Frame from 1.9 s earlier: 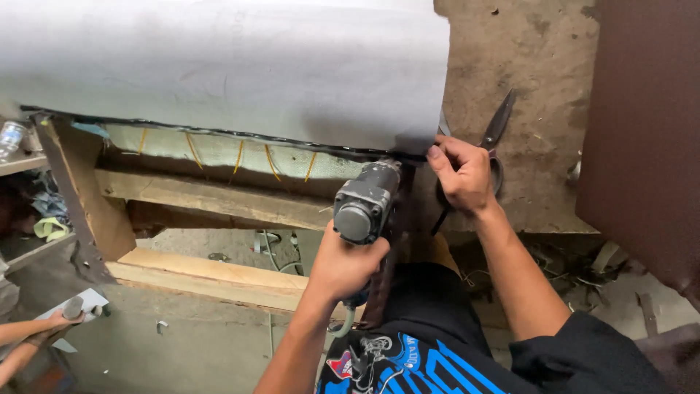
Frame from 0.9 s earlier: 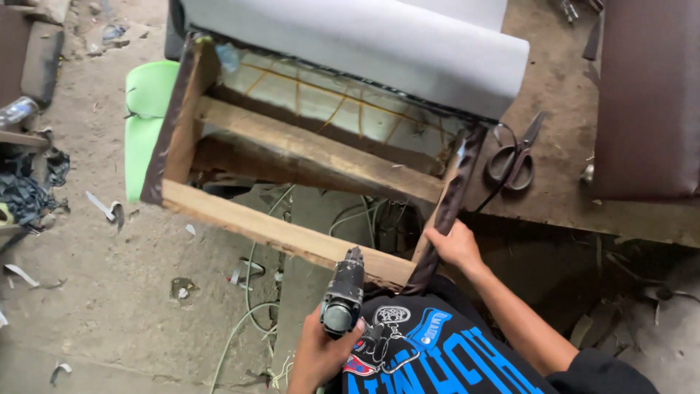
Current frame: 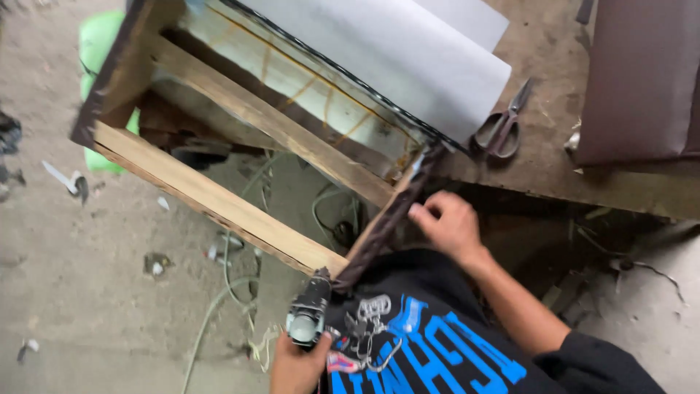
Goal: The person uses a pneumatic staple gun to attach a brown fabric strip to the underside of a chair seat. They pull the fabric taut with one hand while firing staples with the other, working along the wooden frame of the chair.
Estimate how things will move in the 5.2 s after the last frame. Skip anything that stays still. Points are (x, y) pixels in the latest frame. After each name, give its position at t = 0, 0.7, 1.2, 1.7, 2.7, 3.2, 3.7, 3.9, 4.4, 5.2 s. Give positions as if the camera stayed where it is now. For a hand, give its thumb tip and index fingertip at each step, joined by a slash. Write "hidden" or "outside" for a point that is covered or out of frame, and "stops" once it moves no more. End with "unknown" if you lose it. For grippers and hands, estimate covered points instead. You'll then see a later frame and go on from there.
pneumatic staple gun: (310, 311) (418, 182) (425, 163) (425, 159) (420, 160) (416, 156) (399, 149) (405, 149) (406, 160) (400, 154)
left hand: (328, 332)/(306, 329) (427, 211)/(425, 214) (431, 191)/(430, 196) (432, 184)/(430, 189) (424, 189)/(421, 192) (420, 185)/(417, 188) (403, 178)/(401, 181) (418, 170)/(407, 180) (410, 181)/(402, 187) (402, 178)/(396, 181)
right hand: (412, 208)/(426, 214) (452, 145)/(453, 140) (455, 148)/(457, 153) (458, 150)/(463, 157) (446, 94)/(462, 45) (446, 91)/(462, 44) (429, 74)/(452, 32) stops

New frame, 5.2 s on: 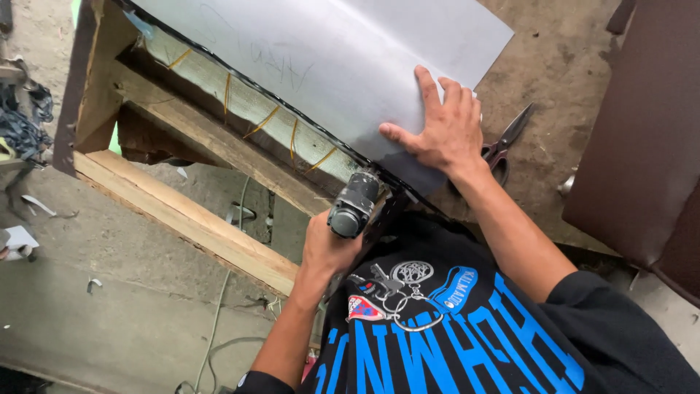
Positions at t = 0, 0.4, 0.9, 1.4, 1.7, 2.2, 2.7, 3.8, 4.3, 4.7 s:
pneumatic staple gun: (353, 205) (359, 219) (371, 215) (360, 214) (332, 206) (341, 201) (334, 194) (315, 191) (318, 186) (317, 184)
left hand: (353, 231)/(345, 235) (357, 244)/(351, 246) (366, 242)/(361, 243) (357, 240)/(350, 245) (334, 235)/(322, 242) (341, 225)/(330, 230) (332, 224)/(322, 229) (312, 218)/(310, 222) (309, 215)/(306, 215) (306, 214)/(302, 212)
right hand: (384, 127)/(417, 71) (383, 127)/(417, 71) (382, 127)/(417, 71) (380, 128)/(416, 70) (348, 116)/(397, 47) (347, 107)/(391, 45) stops

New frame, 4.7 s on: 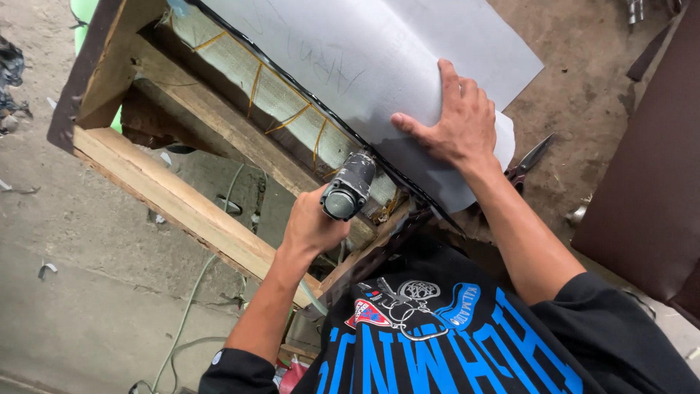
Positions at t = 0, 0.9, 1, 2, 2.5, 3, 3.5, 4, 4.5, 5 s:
pneumatic staple gun: (349, 187) (342, 175) (342, 173) (218, 215) (310, 156) (316, 155) (316, 155) (320, 159) (329, 167) (331, 163)
left hand: (334, 217)/(330, 214) (331, 206)/(329, 209) (332, 203)/(328, 208) (215, 258)/(213, 216) (307, 184)/(293, 188) (305, 183)/(297, 185) (311, 184)/(305, 188) (315, 186)/(310, 192) (325, 195)/(323, 197) (318, 194)/(317, 195)
right hand: (395, 114)/(442, 61) (395, 114)/(443, 60) (396, 113)/(444, 59) (383, 88)/(436, 33) (357, 59)/(407, 19) stops

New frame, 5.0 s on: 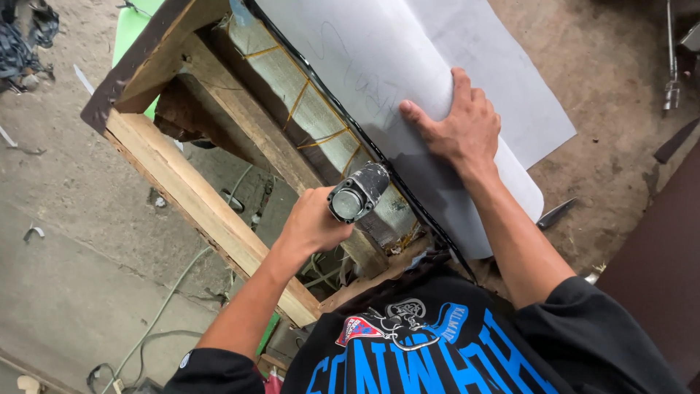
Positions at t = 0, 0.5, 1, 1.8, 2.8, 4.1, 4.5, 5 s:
pneumatic staple gun: (359, 193) (329, 172) (339, 168) (327, 161) (316, 240) (136, 303) (183, 217) (299, 137)
wooden chair seat frame with attached upholstery fabric: (313, 136) (313, 136) (313, 136) (313, 136) (313, 136) (337, 141) (332, 149) (332, 149)
left hand: (340, 220)/(340, 222) (314, 202)/(310, 200) (328, 194)/(319, 195) (317, 188)/(304, 194) (309, 273)/(314, 252) (161, 332)/(167, 300) (201, 249)/(201, 231) (299, 171)/(292, 175)
right hand: (405, 100)/(455, 71) (406, 103)/(454, 74) (404, 104)/(455, 74) (409, 99)/(457, 72) (407, 103)/(458, 70) (298, 314)/(296, 273) (354, 209)/(374, 185) (402, 70)/(446, 55)

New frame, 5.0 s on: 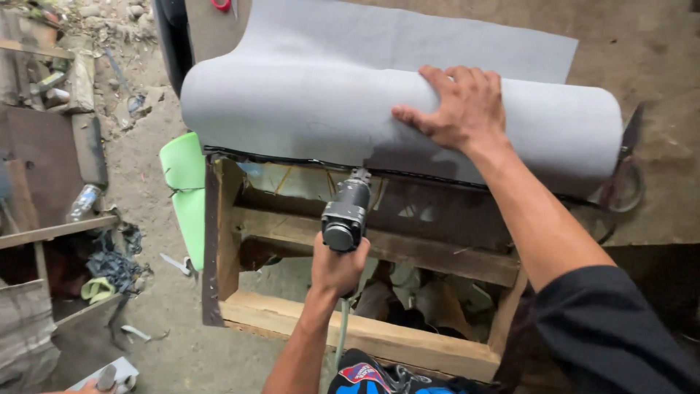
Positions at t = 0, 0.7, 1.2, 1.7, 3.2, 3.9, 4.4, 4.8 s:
pneumatic staple gun: (347, 213) (352, 215) (353, 214) (355, 220) (362, 209) (329, 208) (328, 204) (315, 206)
left hand: (363, 241)/(359, 248) (365, 244)/(357, 252) (365, 243)/(358, 250) (368, 246)/(359, 256) (373, 241)/(368, 246) (343, 239)/(336, 246) (341, 235)/(345, 227) (328, 235)/(324, 238)

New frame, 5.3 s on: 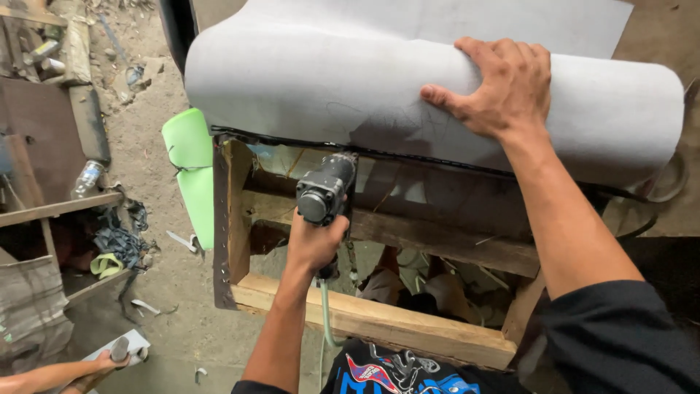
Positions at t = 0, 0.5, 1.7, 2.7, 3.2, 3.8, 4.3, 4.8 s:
pneumatic staple gun: (326, 189) (323, 189) (313, 182) (339, 195) (346, 190) (336, 276) (306, 292) (214, 209)
wooden chair seat frame with attached upholstery fabric: (396, 188) (396, 188) (396, 188) (396, 188) (396, 188) (394, 200) (371, 197) (355, 200)
left hand: (342, 221)/(347, 205) (338, 221)/(335, 224) (330, 218)/(336, 202) (353, 231)/(360, 215) (361, 224)/(367, 213) (351, 304)/(345, 307) (311, 332)/(309, 320) (236, 237)/(226, 250)
right hand: (424, 92)/(459, 46) (425, 92)/(461, 45) (424, 90)/(460, 45) (421, 90)/(458, 47) (420, 90)/(457, 48) (428, 86)/(459, 43) (400, 87)/(412, 31) (275, 143)/(248, 72)

